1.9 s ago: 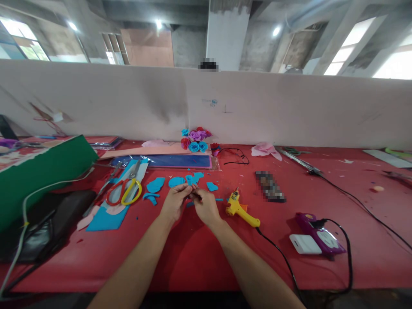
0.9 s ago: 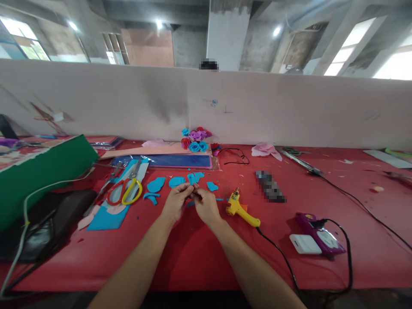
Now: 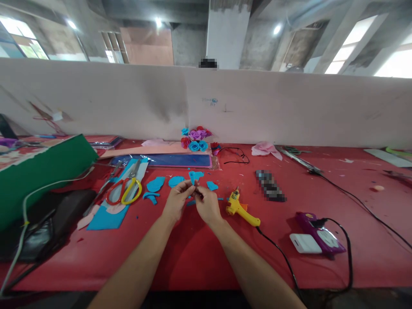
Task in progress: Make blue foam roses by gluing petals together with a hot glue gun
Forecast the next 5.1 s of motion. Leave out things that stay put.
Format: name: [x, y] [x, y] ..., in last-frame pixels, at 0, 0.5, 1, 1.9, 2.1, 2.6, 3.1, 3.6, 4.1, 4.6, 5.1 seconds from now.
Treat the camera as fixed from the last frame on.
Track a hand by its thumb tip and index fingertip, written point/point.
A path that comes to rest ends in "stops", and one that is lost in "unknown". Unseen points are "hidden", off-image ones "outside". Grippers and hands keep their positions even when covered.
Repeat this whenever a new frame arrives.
rolled blue foam rose bud: [192, 179] [195, 185] [196, 180] [194, 180] [193, 181] [172, 173] [176, 175] stops
left hand: [196, 187]/[196, 184] [197, 189]/[198, 187] [197, 189]/[197, 181] [196, 188]/[199, 186] [193, 185]/[194, 187] [172, 182]/[173, 182] [172, 185]/[175, 186] stops
right hand: [195, 192]/[188, 192] [196, 191]/[191, 194] [198, 192]/[192, 188] [193, 192]/[190, 196] [192, 193]/[188, 196] [185, 204]/[181, 208] [184, 206]/[180, 210] [188, 200]/[184, 202] [187, 202]/[184, 205] stops

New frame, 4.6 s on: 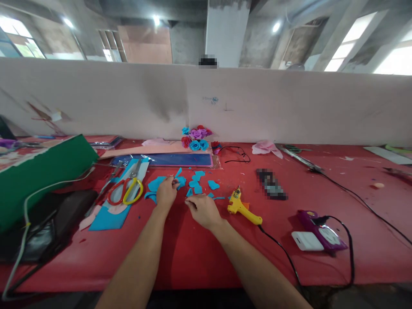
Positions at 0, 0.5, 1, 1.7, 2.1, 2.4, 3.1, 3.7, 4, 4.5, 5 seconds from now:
rolled blue foam rose bud: [178, 173] [180, 174] [180, 174] [175, 171] [174, 171] [185, 173] stops
blue foam petal: hidden hidden hidden hidden [182, 181] [193, 184] stops
left hand: [177, 184]/[177, 183] [176, 184]/[177, 184] [176, 184]/[176, 183] [176, 182]/[176, 182] [183, 180]/[180, 182] [193, 185]/[188, 187] unknown
right hand: [188, 202]/[184, 204] [188, 203]/[184, 204] [188, 204]/[184, 205] [189, 202]/[185, 204] [192, 196]/[188, 197] [194, 191]/[194, 187] [195, 190]/[198, 194] [193, 188]/[194, 187] [195, 188]/[196, 192] [198, 185]/[199, 186] [198, 185]/[198, 186]

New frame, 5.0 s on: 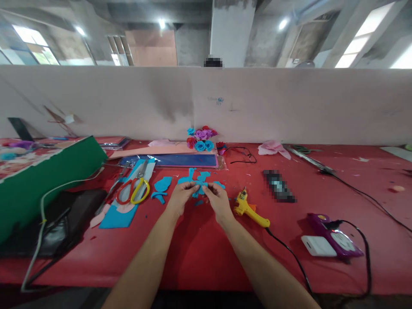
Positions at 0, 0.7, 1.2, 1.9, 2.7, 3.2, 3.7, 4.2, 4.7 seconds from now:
yellow hot glue gun: [248, 209] [248, 209] [248, 209] [257, 211] [262, 229] [262, 231] [254, 235] [238, 230] [233, 229]
blue foam petal: [201, 186] [202, 191] [207, 212] [206, 214] [206, 220] [207, 218] [208, 216] stops
left hand: [202, 185]/[199, 187] [202, 189]/[198, 189] [209, 208]/[206, 206] [208, 212]/[206, 210] [207, 215]/[206, 212] [207, 213]/[208, 211] stops
right hand: [204, 186]/[203, 187] [212, 195]/[210, 198] [258, 222]/[255, 205] [252, 217]/[254, 212] [254, 230]/[250, 234] [253, 231]/[250, 234] [248, 238]/[244, 246] [234, 235]/[237, 250] [228, 235]/[235, 248]

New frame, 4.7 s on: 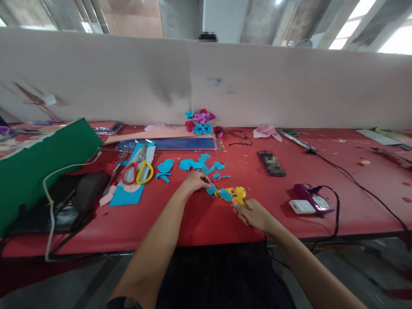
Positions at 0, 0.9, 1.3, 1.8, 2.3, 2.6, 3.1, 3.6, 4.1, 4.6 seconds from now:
yellow hot glue gun: [236, 197] [241, 193] [242, 182] [247, 175] stops
blue foam petal: [211, 190] [212, 190] [211, 182] [210, 190] [207, 190] [208, 188] [207, 184] [206, 183] [207, 173] [210, 168]
left hand: [212, 187]/[210, 185] [211, 187]/[210, 185] [210, 178]/[206, 176] [208, 184]/[205, 177] [206, 186]/[204, 177] [207, 183]/[205, 175] [206, 178]/[204, 172] [206, 176]/[204, 172] [199, 161]/[200, 163] [202, 160]/[202, 164]
right hand: [231, 202]/[237, 212] [234, 196]/[244, 209] [238, 189]/[243, 185] [214, 181]/[211, 174] [205, 182]/[206, 184] [206, 180]/[208, 183] [204, 180]/[203, 176] [206, 179]/[204, 179] [210, 168]/[208, 171] [214, 163]/[211, 164]

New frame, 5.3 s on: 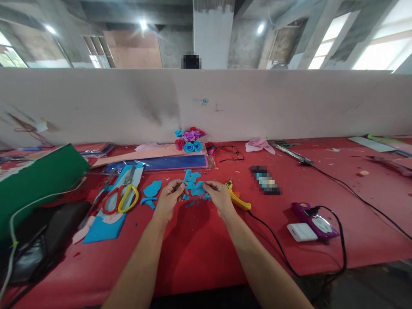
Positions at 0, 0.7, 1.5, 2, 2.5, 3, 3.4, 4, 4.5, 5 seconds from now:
rolled blue foam rose bud: [187, 176] [188, 177] [189, 178] [192, 180] [192, 180] [193, 181] [192, 181] [193, 181] [194, 182] [198, 185]
left hand: [187, 184]/[187, 186] [187, 185]/[188, 186] [188, 185]/[188, 187] [191, 187]/[192, 189] [194, 189]/[193, 191] [195, 190]/[193, 190] [194, 189]/[193, 190] [194, 189]/[192, 190] [195, 190]/[194, 190] [198, 192]/[197, 193]

